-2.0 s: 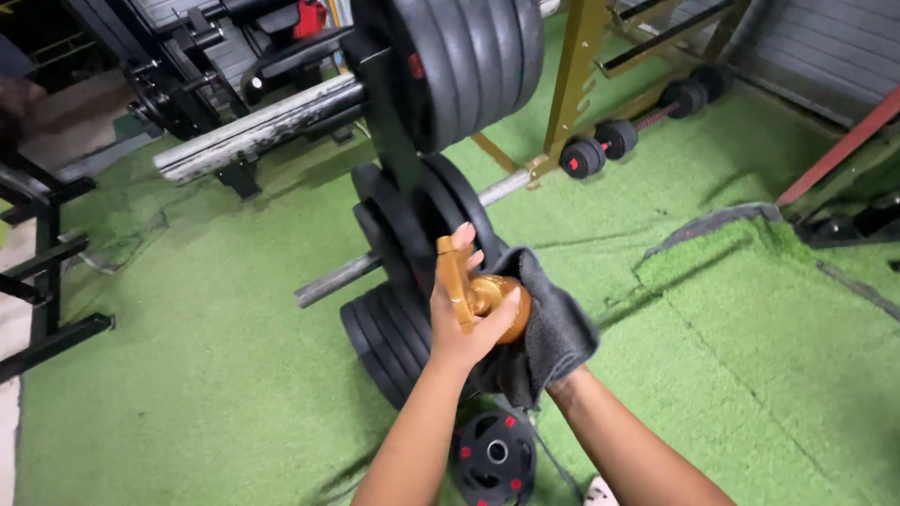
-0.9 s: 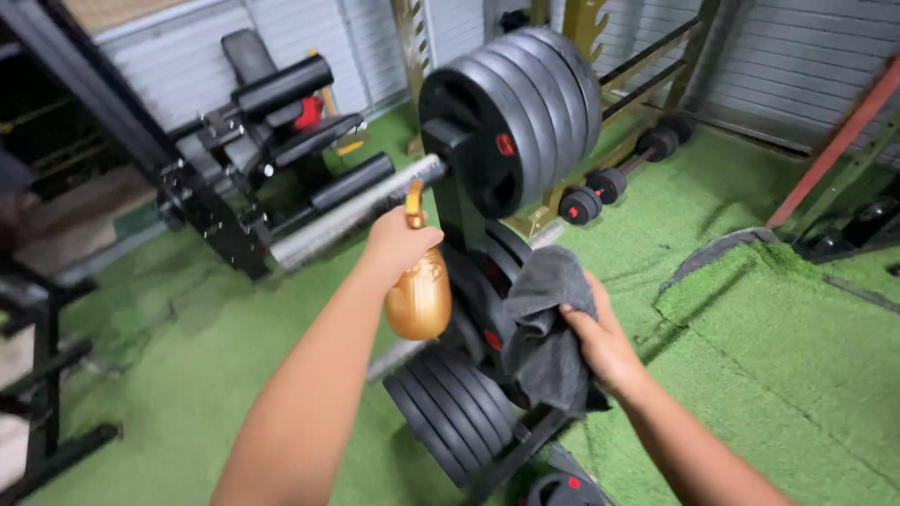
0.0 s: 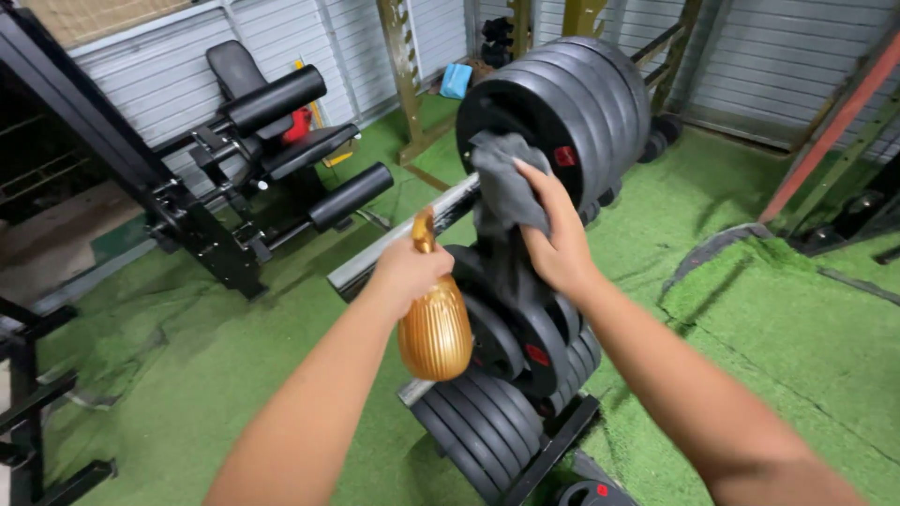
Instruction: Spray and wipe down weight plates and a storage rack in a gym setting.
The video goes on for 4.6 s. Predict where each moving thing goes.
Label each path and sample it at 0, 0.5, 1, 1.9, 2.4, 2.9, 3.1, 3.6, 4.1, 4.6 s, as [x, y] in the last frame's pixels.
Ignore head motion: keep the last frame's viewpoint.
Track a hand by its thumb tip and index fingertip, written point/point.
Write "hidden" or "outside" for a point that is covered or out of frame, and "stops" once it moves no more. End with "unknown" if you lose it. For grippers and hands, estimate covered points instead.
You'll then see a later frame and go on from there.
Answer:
gold spray bottle: [433, 315] [328, 372] [309, 369] [351, 347] [343, 359] [355, 348] [350, 348] [347, 345] [352, 342] [379, 326]
dark gray cloth: [506, 197] [377, 237] [417, 209] [437, 262] [349, 259] [432, 279] [465, 196] [394, 251] [451, 229] [492, 192]
left hand: [448, 262]/[443, 261] [355, 306]/[347, 262] [327, 312]/[315, 284] [366, 288]/[347, 250] [345, 301]/[311, 263] [356, 295]/[346, 281] [358, 299]/[349, 273] [356, 297]/[335, 250] [367, 295]/[354, 251] [392, 273]/[359, 222]
right hand: [528, 221]/[520, 166] [350, 290]/[340, 251] [391, 201]/[376, 154] [471, 202]/[454, 198] [428, 234]/[355, 234] [460, 224]/[432, 235] [476, 211]/[479, 191] [362, 261]/[358, 230] [438, 224]/[435, 191] [494, 195]/[490, 167]

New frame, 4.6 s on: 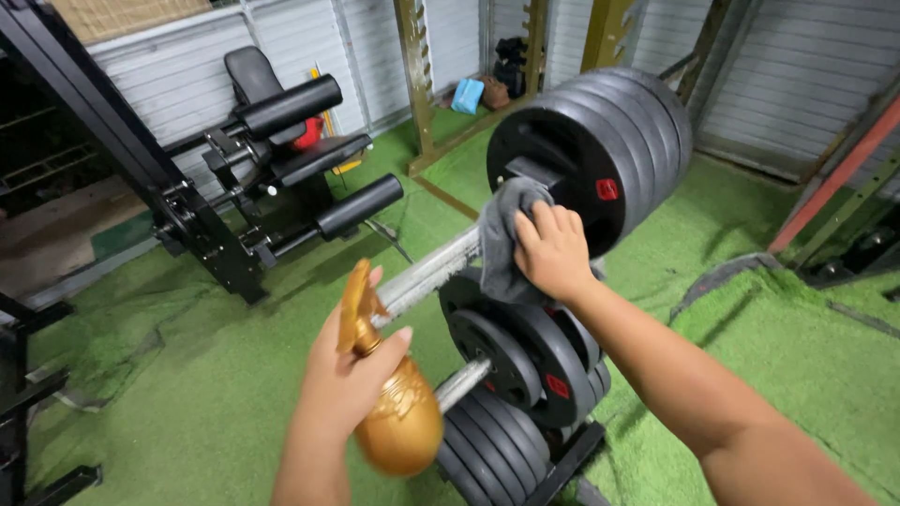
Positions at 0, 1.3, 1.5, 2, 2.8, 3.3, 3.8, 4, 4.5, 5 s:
gold spray bottle: [391, 396] [466, 375] [465, 380] [470, 327] [469, 414] [480, 419] [422, 434] [407, 432] [384, 423] [423, 397]
dark gray cloth: [515, 242] [543, 278] [556, 284] [527, 284] [551, 280] [516, 280] [511, 315] [477, 302] [524, 333] [519, 322]
left hand: [407, 337]/[373, 277] [483, 328]/[456, 272] [480, 330]/[456, 276] [477, 344]/[457, 279] [468, 388]/[434, 350] [478, 386]/[445, 350] [427, 401]/[401, 362] [417, 399]/[395, 352] [400, 395]/[386, 350] [435, 368]/[421, 325]
right hand: [516, 244]/[513, 215] [565, 286]/[564, 248] [573, 287]/[575, 253] [549, 310]/[540, 289] [527, 299]/[523, 286] [521, 292]/[510, 278] [523, 337]/[523, 322] [494, 300]/[488, 282] [541, 365]/[559, 333] [532, 336]/[531, 311]

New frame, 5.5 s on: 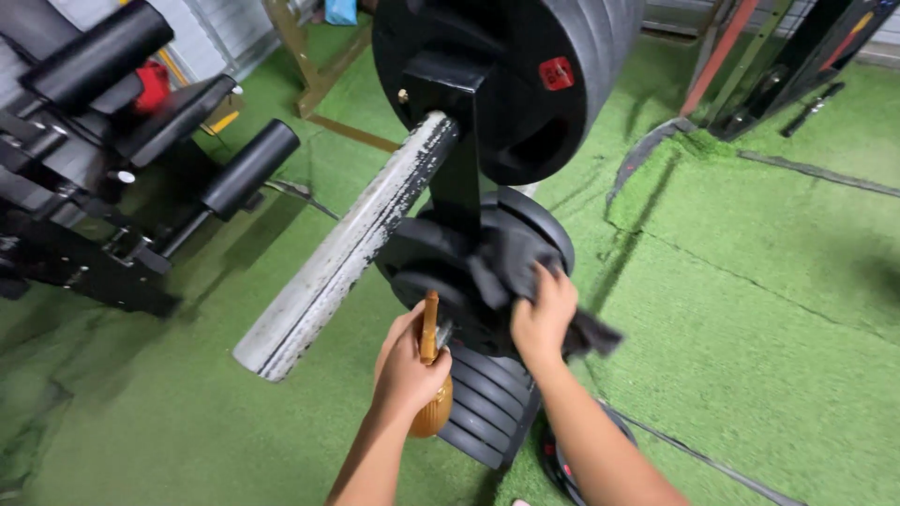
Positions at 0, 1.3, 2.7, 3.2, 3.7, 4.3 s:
gold spray bottle: [432, 382] [240, 347] [254, 294] [278, 292] [367, 325] [392, 343]
dark gray cloth: [520, 278] [420, 261] [418, 297] [477, 239] [593, 352] [578, 347]
left hand: [444, 348]/[426, 302] [261, 321]/[260, 274] [266, 296]/[276, 255] [300, 281]/[308, 241] [386, 308]/[400, 271] [413, 332]/[434, 291]
right hand: [536, 298]/[547, 263] [384, 265]/[389, 258] [398, 281]/[403, 264] [478, 259]/[483, 237] [585, 350]/[612, 342] [568, 355]/[595, 357]

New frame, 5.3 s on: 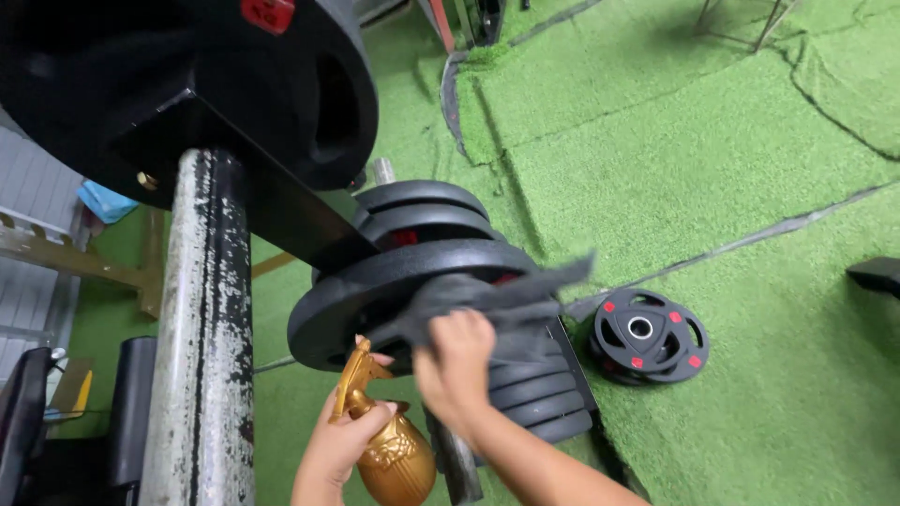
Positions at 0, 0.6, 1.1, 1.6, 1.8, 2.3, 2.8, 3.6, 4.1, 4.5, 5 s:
gold spray bottle: [387, 443] [377, 447] [370, 450] [365, 457] [363, 460] outside outside outside outside outside outside
dark gray cloth: [478, 312] [492, 359] [426, 395] [500, 329] [466, 307] [382, 297] [374, 443] [412, 470] [371, 343] [446, 389] [442, 401]
left hand: [388, 408]/[384, 361] [381, 410]/[381, 364] [377, 410]/[368, 351] [378, 418]/[375, 373] [379, 421]/[369, 369] [303, 480]/[274, 417] [283, 492]/[272, 437] outside/[303, 469] outside/[310, 497] outside/[316, 489] outside/[340, 482]
right hand: [427, 349]/[436, 341] [510, 336]/[506, 328] [455, 348]/[425, 353] [496, 322]/[509, 306] [436, 330]/[456, 296] [408, 338]/[371, 321] [411, 469]/[365, 435] [457, 502]/[424, 453] [396, 355]/[420, 317] [460, 369]/[436, 379] [437, 425]/[449, 378]

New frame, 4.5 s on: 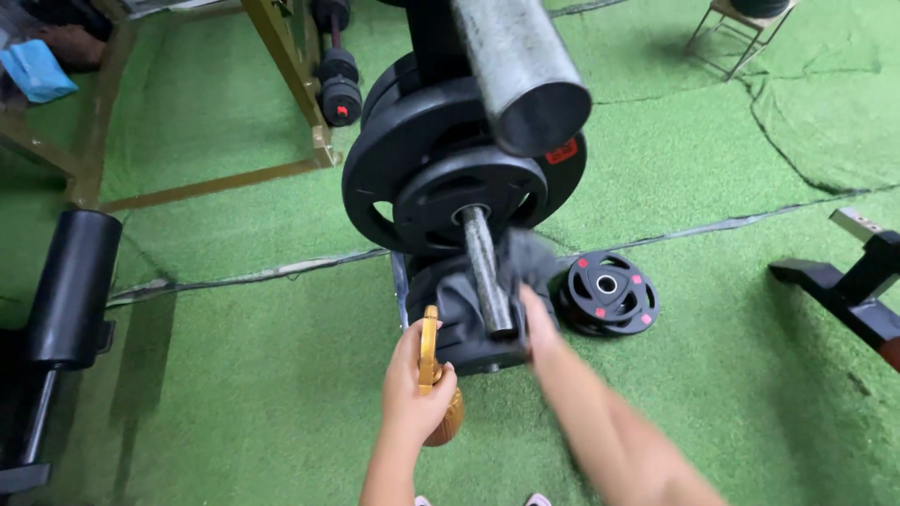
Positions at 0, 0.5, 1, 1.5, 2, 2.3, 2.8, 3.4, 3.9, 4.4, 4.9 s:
gold spray bottle: [439, 394] [446, 389] [488, 430] [528, 424] [460, 423] [426, 401] [428, 390] [434, 380] [392, 381] [369, 383] [379, 388]
dark gray cloth: [495, 292] [505, 292] [565, 340] [582, 355] [509, 374] [481, 345] [511, 309] [529, 285] [421, 304] [430, 287] [442, 284]
left hand: [447, 366]/[429, 322] [456, 362]/[441, 325] [512, 382]/[501, 359] [549, 403]/[538, 373] [473, 419]/[463, 387] [438, 396]/[434, 363] [433, 390]/[430, 346] [440, 382]/[430, 345] [401, 379]/[384, 350] [378, 376]/[360, 348] [387, 383]/[371, 352]
right hand: [510, 277]/[486, 284] [499, 309]/[512, 276] [582, 337]/[561, 323] [596, 348]/[571, 336] [519, 371]/[504, 377] [491, 348]/[475, 349] [503, 320]/[508, 289] [515, 286]/[537, 271] [418, 331]/[415, 321] [425, 314]/[429, 286] [463, 294]/[454, 273]

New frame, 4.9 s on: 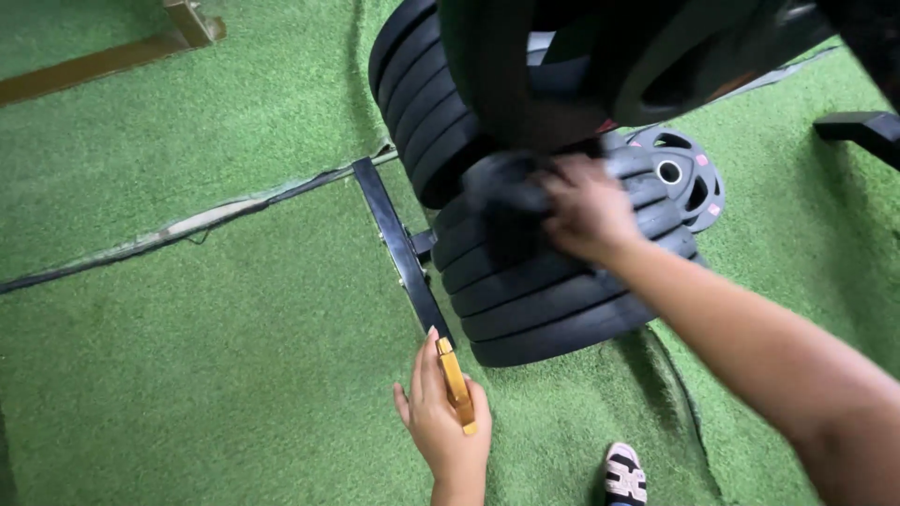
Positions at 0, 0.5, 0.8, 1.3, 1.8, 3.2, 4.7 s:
gold spray bottle: [458, 392] [470, 405] [490, 414] [521, 421] [591, 399] [635, 369] [608, 348]
dark gray cloth: [517, 204] [461, 306] [538, 298] [510, 309] [706, 295] [635, 227] [636, 192]
left hand: [466, 379]/[431, 334] [483, 394]/[446, 347] [497, 408]/[468, 358] [533, 417]/[499, 360] [592, 399]/[575, 335] [633, 349]/[604, 268] [606, 308]/[569, 259]
right hand: [555, 217]/[541, 183] [473, 370]/[457, 335] [572, 358]/[550, 332] [508, 386]/[493, 358] [699, 300]/[687, 276] [639, 275]/[634, 227] [628, 259]/[617, 201]

